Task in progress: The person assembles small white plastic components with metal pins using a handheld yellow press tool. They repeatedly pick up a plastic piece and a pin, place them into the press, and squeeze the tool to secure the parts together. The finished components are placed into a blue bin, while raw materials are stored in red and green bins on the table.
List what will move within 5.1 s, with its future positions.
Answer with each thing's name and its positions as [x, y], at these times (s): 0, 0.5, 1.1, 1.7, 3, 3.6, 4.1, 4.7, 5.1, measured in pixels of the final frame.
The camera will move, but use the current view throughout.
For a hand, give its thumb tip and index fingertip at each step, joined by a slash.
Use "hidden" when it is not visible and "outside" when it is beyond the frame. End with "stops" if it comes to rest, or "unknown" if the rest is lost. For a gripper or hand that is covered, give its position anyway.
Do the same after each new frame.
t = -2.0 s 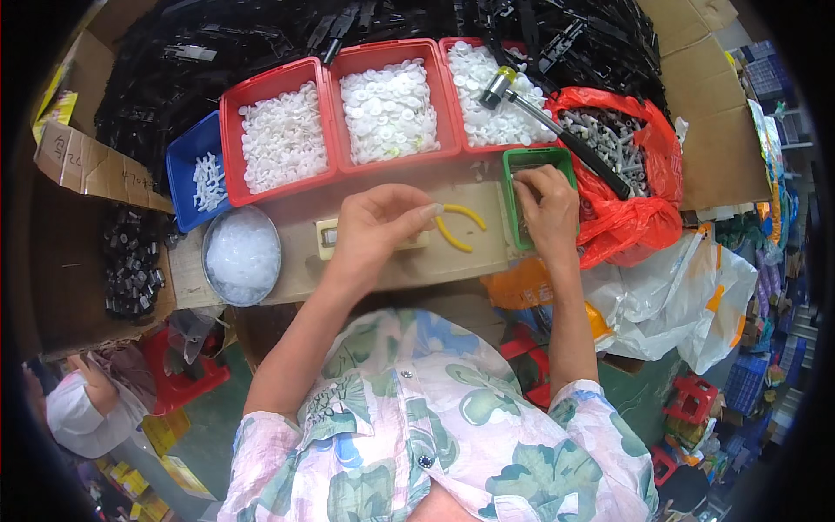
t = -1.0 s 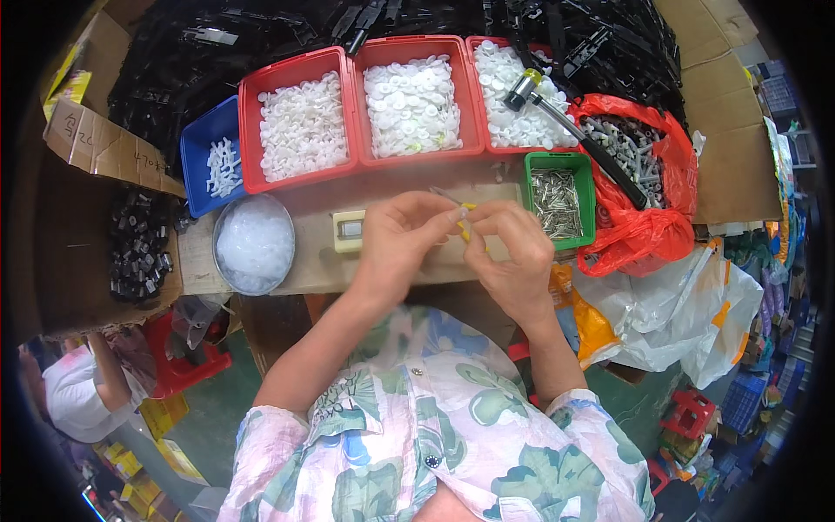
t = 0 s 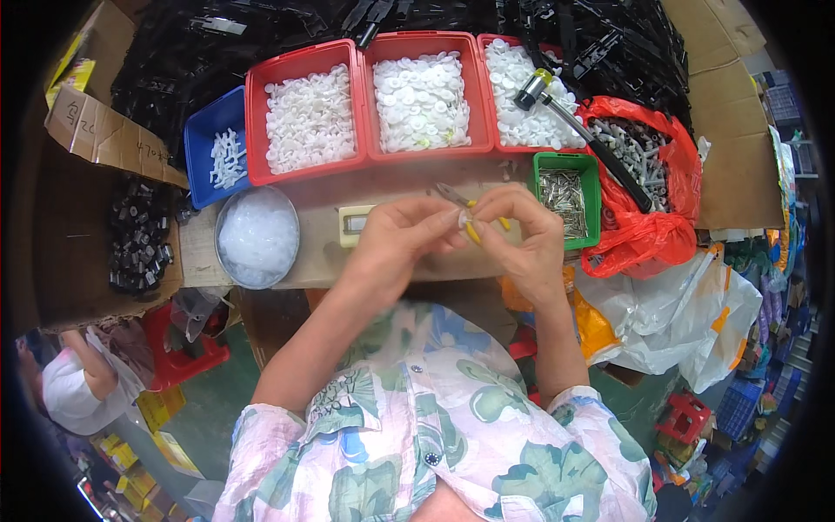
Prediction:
small white plastic gear: [465, 218] [442, 216] hidden hidden hidden hidden hidden hidden hidden
small white plastic gear: hidden hidden hidden hidden hidden [510, 185] [482, 196] [496, 208] [493, 197]
thin metal pin: [468, 219] [445, 219] hidden hidden hidden hidden hidden hidden hidden
thin metal pin: hidden hidden hidden hidden hidden [524, 198] [491, 207] [501, 212] [496, 203]
left hand: [450, 214]/[458, 212] [426, 216]/[434, 216] [390, 261]/[384, 239] [390, 262]/[394, 234] [502, 147]/[506, 142] [504, 179]/[504, 178] [476, 192]/[475, 191] [489, 197]/[486, 197] [477, 193]/[483, 188]
right hand: [477, 227]/[482, 222] [452, 230]/[464, 221] [408, 224]/[411, 217] [403, 227]/[405, 219] [555, 210]/[559, 208] [529, 211]/[537, 207] [495, 217]/[504, 212] [502, 220]/[512, 216] [500, 213]/[506, 207]

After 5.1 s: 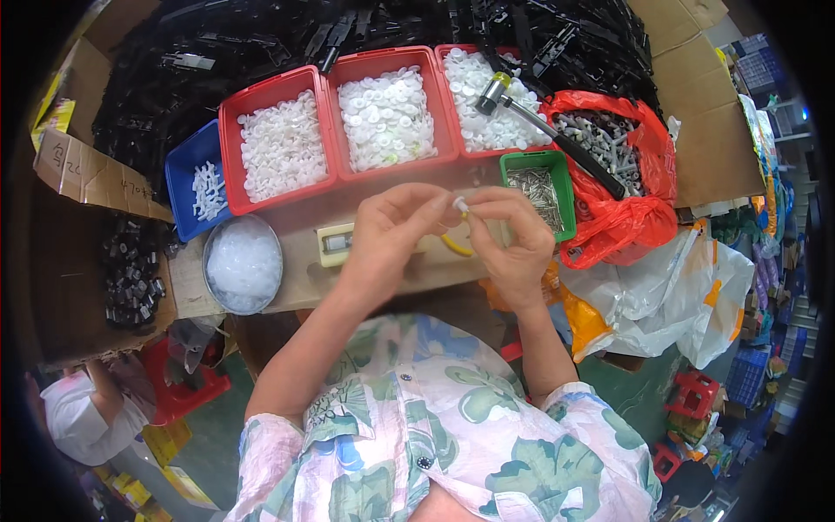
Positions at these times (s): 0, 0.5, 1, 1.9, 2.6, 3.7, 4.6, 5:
small white plastic gear: [461, 204] [414, 211] hidden hidden hidden hidden hidden hidden
small white plastic gear: hidden hidden hidden hidden [494, 168] [481, 218] [433, 228] hidden
left hand: [444, 201]/[451, 196] [395, 203]/[402, 197] [284, 171]/[279, 165] [501, 144]/[503, 139] [487, 167]/[484, 166] [470, 211]/[468, 219] [432, 254]/[428, 211] [384, 261]/[373, 228]
right hand: [470, 218]/[474, 212] [455, 229]/[462, 218] [529, 213]/[532, 205] [530, 214]/[534, 209] [541, 210]/[545, 206] [489, 228]/[499, 222] [440, 239]/[446, 228] [402, 237]/[403, 229]

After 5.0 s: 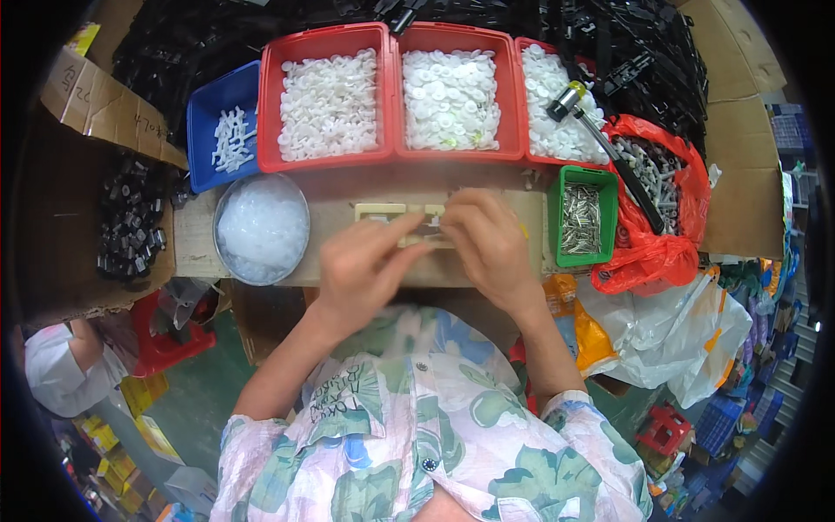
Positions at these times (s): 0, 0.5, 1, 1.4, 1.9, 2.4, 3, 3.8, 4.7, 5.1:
gray plastic sleeve: hidden hidden hidden hidden hidden hidden hidden hidden [523, 197] [493, 214]
left hand: [423, 251]/[421, 214] [407, 263]/[416, 239] [408, 263]/[416, 235] [401, 260]/[411, 235] [396, 267]/[405, 239] [244, 142]/[239, 132] [258, 105]/[261, 84] [236, 186]/[237, 167] [241, 202]/[239, 190] [270, 254]/[269, 247]
right hand: [447, 229]/[451, 221] [428, 229]/[430, 221] [431, 233]/[428, 217] [428, 243]/[423, 224] [655, 177]/[662, 174] [660, 173]/[665, 158] [668, 197]/[675, 178] [660, 185]/[667, 163] [538, 219]/[536, 190] [502, 233]/[503, 207]

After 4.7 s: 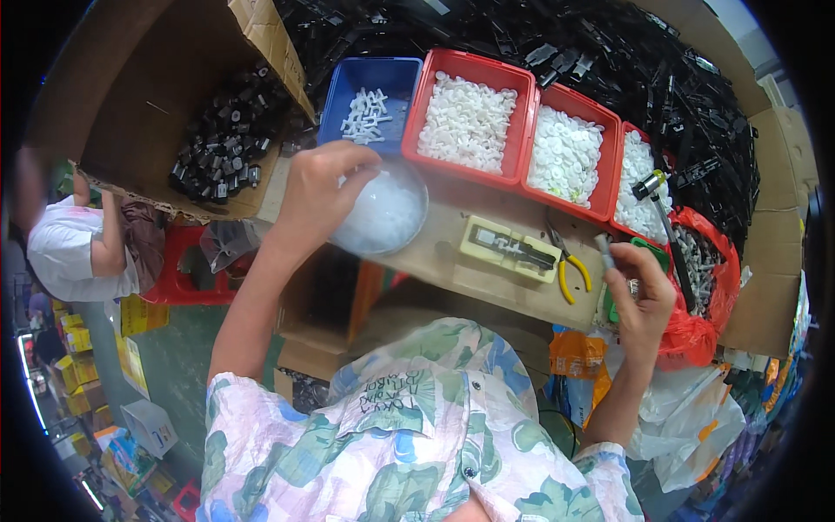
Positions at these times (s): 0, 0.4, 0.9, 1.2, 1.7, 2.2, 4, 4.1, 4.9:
white plastic cross shaft: hidden hidden hidden [355, 251] [390, 251] [474, 258] [469, 270] [470, 271] [490, 280]
gray plastic sleeve: [605, 252] [579, 258] [578, 269] [566, 260] [561, 266] [501, 275] [499, 286] [500, 287] [509, 291]
left hand: [369, 173]/[372, 161] [378, 229]/[383, 223] [341, 247]/[346, 241] [338, 253]/[342, 246] [371, 253]/[374, 245] [445, 256]/[445, 244] [445, 273]/[451, 261] [448, 273]/[454, 261] [469, 284]/[482, 263]
right hand: [611, 272]/[617, 249] [582, 276]/[589, 255] [579, 279]/[586, 261] [571, 277]/[576, 258] [564, 283]/[568, 263] [508, 292]/[509, 271] [506, 304]/[506, 283] [508, 305]/[508, 283] [525, 303]/[525, 288]

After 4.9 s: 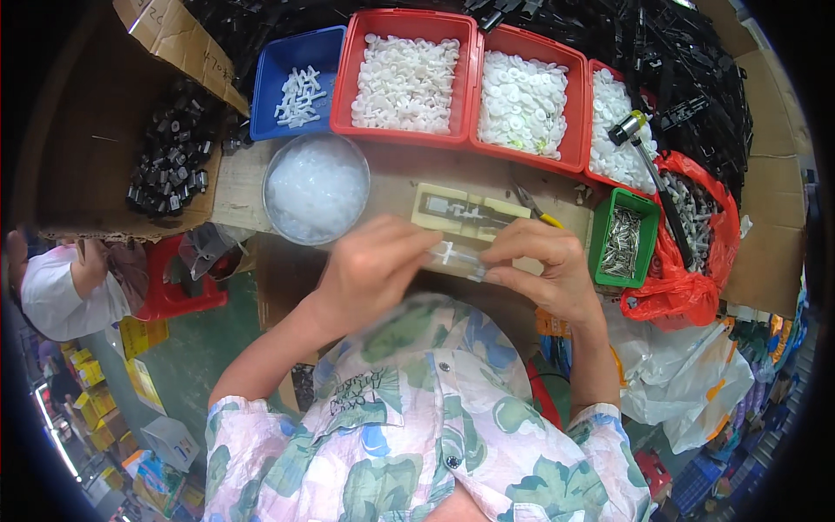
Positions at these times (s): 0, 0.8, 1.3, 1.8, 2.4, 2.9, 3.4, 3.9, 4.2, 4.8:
small mallet with black handle: [661, 189] [661, 189] [661, 189] [661, 189] [661, 189] [661, 189] [661, 189] [662, 189] [659, 202] [567, 272]
white plastic cross shaft: [447, 253] [475, 212] hidden hidden hidden hidden hidden hidden hidden hidden
gray plastic sleeve: [470, 264] [504, 221] [502, 222] [504, 220] [504, 220] hidden hidden hidden hidden hidden
flat black plastic cover: hidden hidden hidden hidden hidden [465, 212] [467, 212] [484, 217] stops
left hand: [425, 260]/[436, 235] [458, 227]/[468, 199] [474, 226]/[483, 215] [474, 224]/[480, 211] [453, 211]/[458, 195] [403, 191]/[404, 175] [410, 201]/[411, 185] [474, 266]/[474, 195] [466, 266]/[468, 194] [465, 260]/[473, 192]
right hand: [491, 275]/[488, 258] [522, 233]/[518, 219] [519, 235]/[516, 220] [586, 173]/[588, 160] [665, 100]/[679, 90] [493, 237]/[490, 216] [492, 233]/[489, 212] [656, 182]/[663, 171] [648, 200]/[650, 185] [568, 271]/[570, 240]

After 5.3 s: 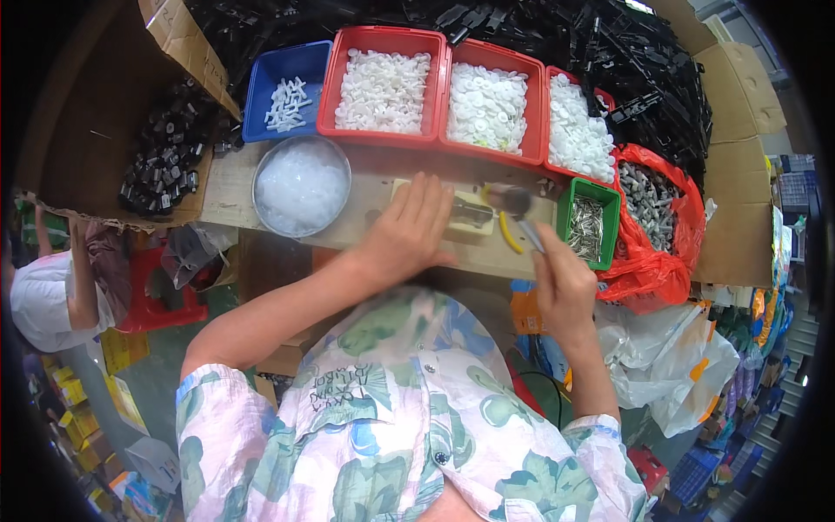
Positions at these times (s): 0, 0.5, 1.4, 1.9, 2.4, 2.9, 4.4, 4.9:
small mallet with black handle: [545, 258] [501, 238] [617, 172] stops
yellow-handled pliers: [508, 222] [508, 222] [508, 222] [508, 222] [521, 211] [504, 242] [512, 217] [504, 214]
black plastic gearbox housing: hidden hidden hidden [442, 196] [436, 198] [449, 216] [287, 298] hidden
flat black plastic cover: [453, 209] [453, 209] [453, 209] [442, 194] [435, 196] [448, 215] [287, 297] hidden
left hand: [443, 258]/[445, 189] [458, 278]/[459, 223] [439, 224]/[457, 192] [448, 210]/[456, 178] [451, 211]/[448, 185] [460, 227]/[454, 209] [302, 294]/[293, 279] [212, 185]/[208, 162]
right hand: [529, 255]/[532, 221] [495, 239]/[491, 202] [607, 164]/[613, 149] [524, 240]/[534, 224] [528, 242]/[523, 220] [514, 265]/[509, 249] [519, 246]/[522, 223] [483, 174]/[488, 152]

